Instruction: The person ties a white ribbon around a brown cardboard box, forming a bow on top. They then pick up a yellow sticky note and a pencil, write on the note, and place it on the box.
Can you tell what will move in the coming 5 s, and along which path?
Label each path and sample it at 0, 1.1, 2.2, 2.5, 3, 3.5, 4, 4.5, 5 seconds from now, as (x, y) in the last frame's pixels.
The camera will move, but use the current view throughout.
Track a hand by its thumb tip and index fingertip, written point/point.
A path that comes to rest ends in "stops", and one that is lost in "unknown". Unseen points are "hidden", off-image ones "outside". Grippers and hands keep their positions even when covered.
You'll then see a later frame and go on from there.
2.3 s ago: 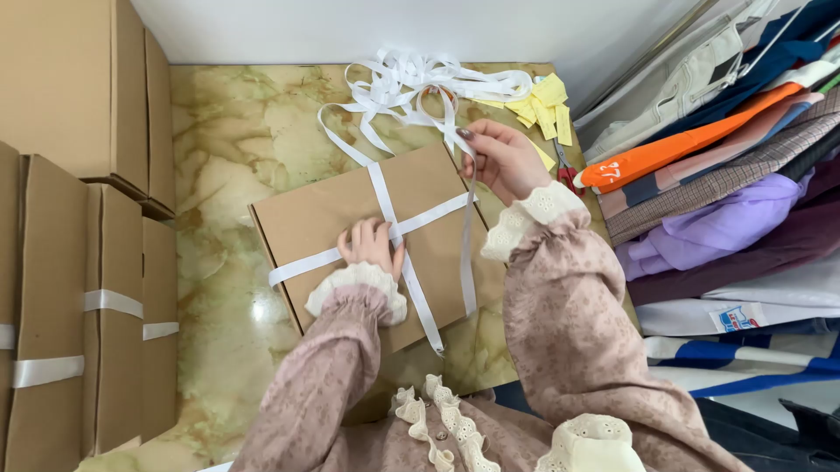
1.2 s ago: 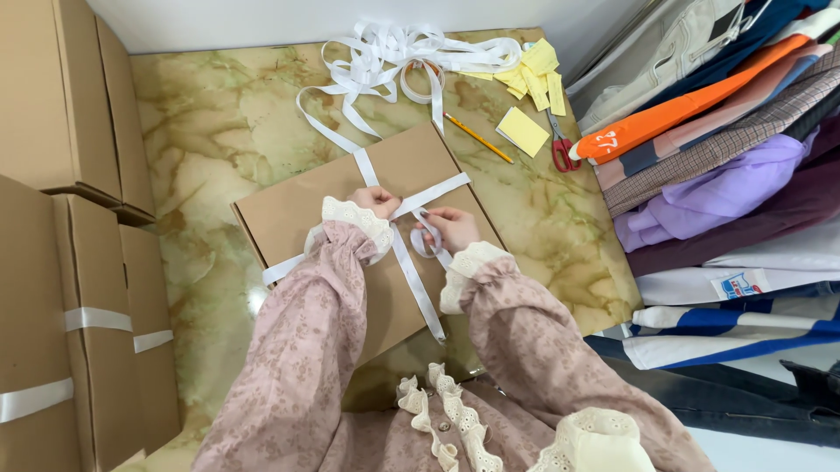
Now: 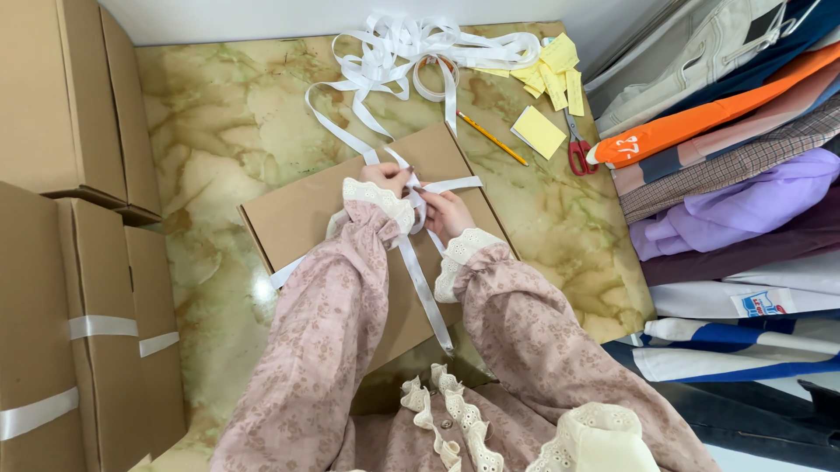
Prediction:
white ribbon length: (415, 206) (409, 217) (404, 228) (409, 221) (408, 223) (408, 220) (397, 226) (406, 220) (407, 221)
left hand: (409, 174)/(408, 179) (383, 118)/(398, 119) (423, 269)/(423, 264) (429, 236)/(433, 228) (442, 230)/(442, 229) (450, 233)/(446, 232) (442, 235)/(437, 240) (444, 234)/(440, 239) (437, 245)/(429, 239)
right hand: (419, 191)/(420, 191) (407, 167)/(396, 155) (410, 150)/(413, 147) (412, 143)/(414, 144) (411, 132)/(409, 125) (414, 192)/(425, 182) (413, 203)/(416, 194) (417, 171)/(413, 171) (408, 155)/(405, 149)

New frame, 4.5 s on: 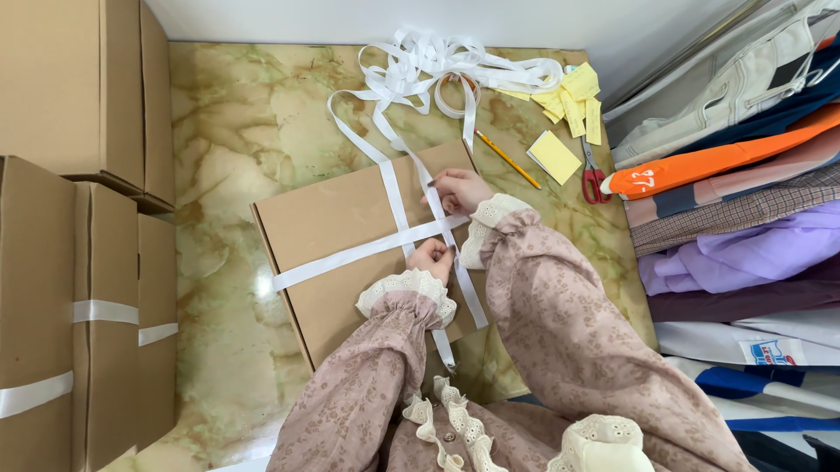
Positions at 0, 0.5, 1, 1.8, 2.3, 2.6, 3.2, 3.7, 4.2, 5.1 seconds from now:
brown cardboard box: (383, 254) (383, 254) (376, 257) (392, 273) stops
white ribbon length: (417, 233) (419, 235) (418, 243) (440, 265) (459, 290) (451, 283) (411, 308) (440, 299) (419, 277) (407, 274)
left hand: (453, 250)/(449, 255) (446, 261)/(438, 254) (432, 330)/(448, 314) (452, 338)/(457, 361) (477, 318)/(475, 295) (467, 276)/(468, 271) (450, 254)/(445, 272) (426, 263)/(427, 276) (426, 249)/(424, 266) (417, 262)/(417, 265)
right hand: (433, 186)/(429, 185) (426, 169)/(423, 163) (415, 168)/(418, 165) (435, 174)/(436, 179) (434, 216)/(455, 224) (441, 231)/(468, 244) (421, 284)/(432, 284) (462, 313)/(453, 296) (447, 286)/(425, 267) (411, 294)/(400, 277)

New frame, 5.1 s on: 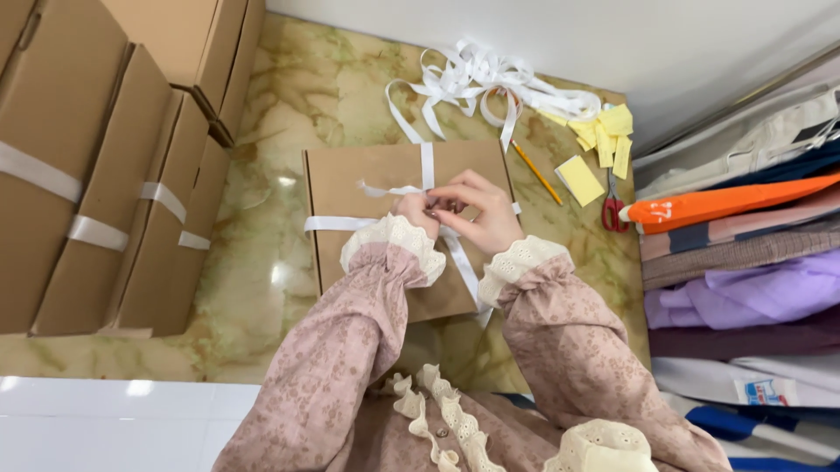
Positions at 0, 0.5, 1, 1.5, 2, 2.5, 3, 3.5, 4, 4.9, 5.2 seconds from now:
left hand: (440, 211)/(438, 216) (441, 204)/(430, 219) (441, 205)/(435, 217) (430, 203)/(432, 198) (423, 208)/(421, 194) (430, 212)/(419, 182) (422, 213)/(417, 186) (421, 210)/(418, 187) (423, 210)/(425, 193) (410, 212)/(408, 184) (412, 214)/(412, 192)
right hand: (434, 215)/(428, 196) (437, 205)/(434, 178) (440, 192)/(434, 189) (439, 180)/(436, 178) (433, 183)/(430, 181) (436, 189)/(430, 188) (427, 192)/(422, 192) (426, 185)/(422, 186) (417, 178)/(413, 178) (425, 194)/(422, 197) (431, 193)/(429, 196)

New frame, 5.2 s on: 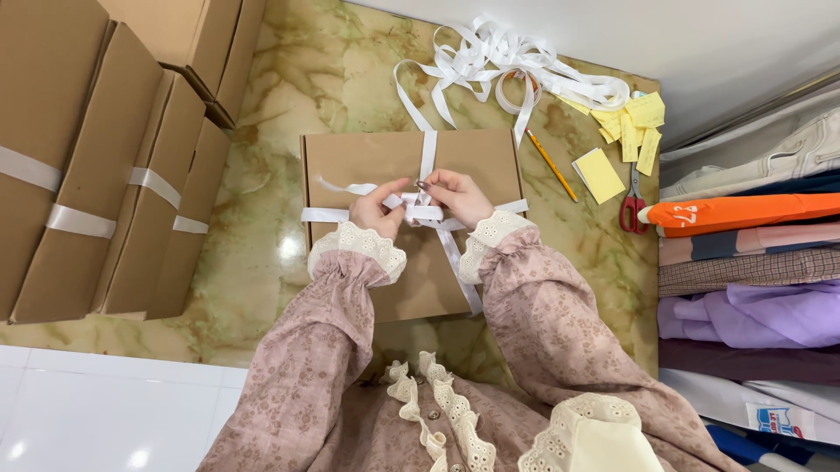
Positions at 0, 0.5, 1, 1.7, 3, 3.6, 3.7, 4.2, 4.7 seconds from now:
left hand: (404, 208)/(404, 185) (415, 214)/(414, 204) (416, 216)/(415, 220) (416, 208)/(411, 218) (386, 219)/(374, 233) (373, 249)/(359, 270) (371, 250)/(356, 269) (375, 230)/(379, 241) (386, 212)/(394, 214)
right hand: (425, 187)/(423, 190) (427, 181)/(423, 183) (426, 179)/(424, 176) (439, 230)/(430, 211) (502, 191)/(504, 202) (500, 175)/(508, 180) (499, 175)/(506, 180) (474, 176)/(482, 149) (411, 221)/(406, 211)

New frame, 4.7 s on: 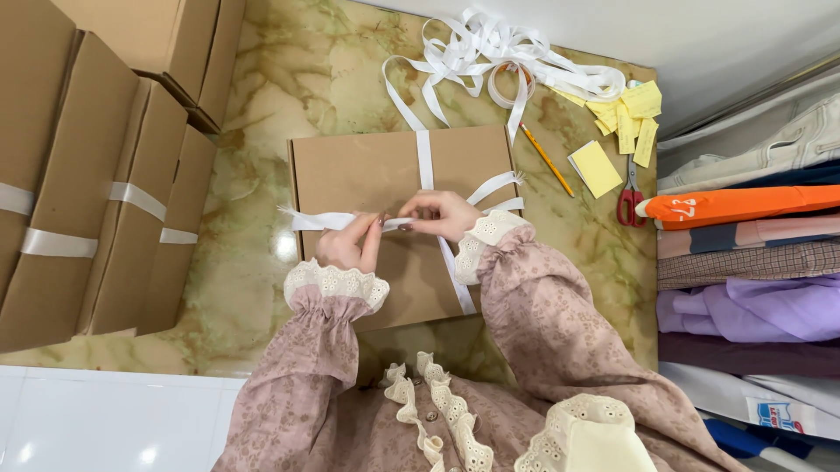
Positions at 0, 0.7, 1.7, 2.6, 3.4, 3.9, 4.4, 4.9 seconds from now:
white ribbon length: (409, 223) (419, 214) (433, 219) (438, 220) (439, 215) stops
left hand: (380, 222)/(389, 223) (396, 236)/(404, 171) (431, 202)/(428, 221) (441, 197)/(432, 223) (436, 203)/(434, 224) (440, 198)/(446, 213) stops
right hand: (407, 227)/(401, 217) (415, 216)/(417, 216) (459, 191)/(452, 180) (474, 204)/(471, 197) (465, 193)/(465, 189) (453, 186)/(456, 182) (456, 196)/(444, 180) (437, 188)/(437, 184)

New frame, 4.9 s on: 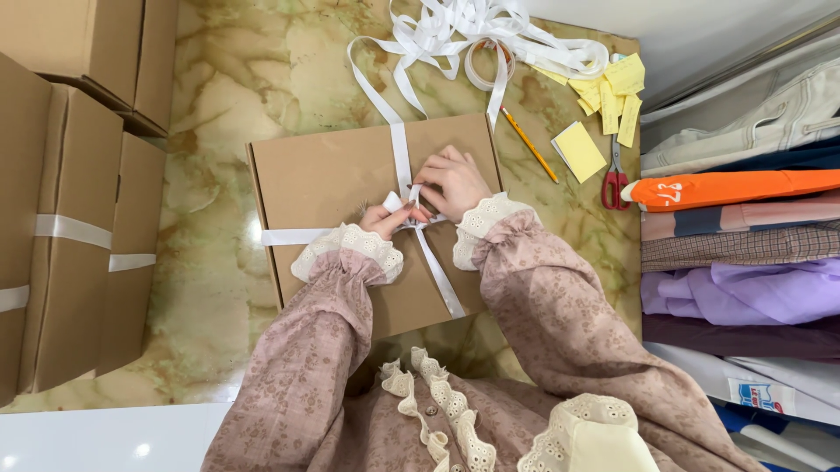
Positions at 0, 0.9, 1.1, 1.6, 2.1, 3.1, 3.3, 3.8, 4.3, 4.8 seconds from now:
left hand: (417, 201)/(428, 215) (403, 203)/(419, 208) (404, 202)/(419, 208) (399, 196)/(413, 209) (411, 204)/(423, 215) (421, 213)/(432, 223) (416, 213)/(427, 224) (411, 214)/(424, 224) (408, 207)/(420, 210) (415, 206)/(423, 206)
right hand: (419, 191)/(418, 186) (428, 202)/(431, 220) (424, 204)/(418, 216) (420, 206)/(413, 210) (428, 205)/(427, 215) (431, 218)/(425, 211) (432, 215)/(427, 207) (439, 203)/(417, 196) (424, 216)/(414, 212) (413, 226)/(410, 221)

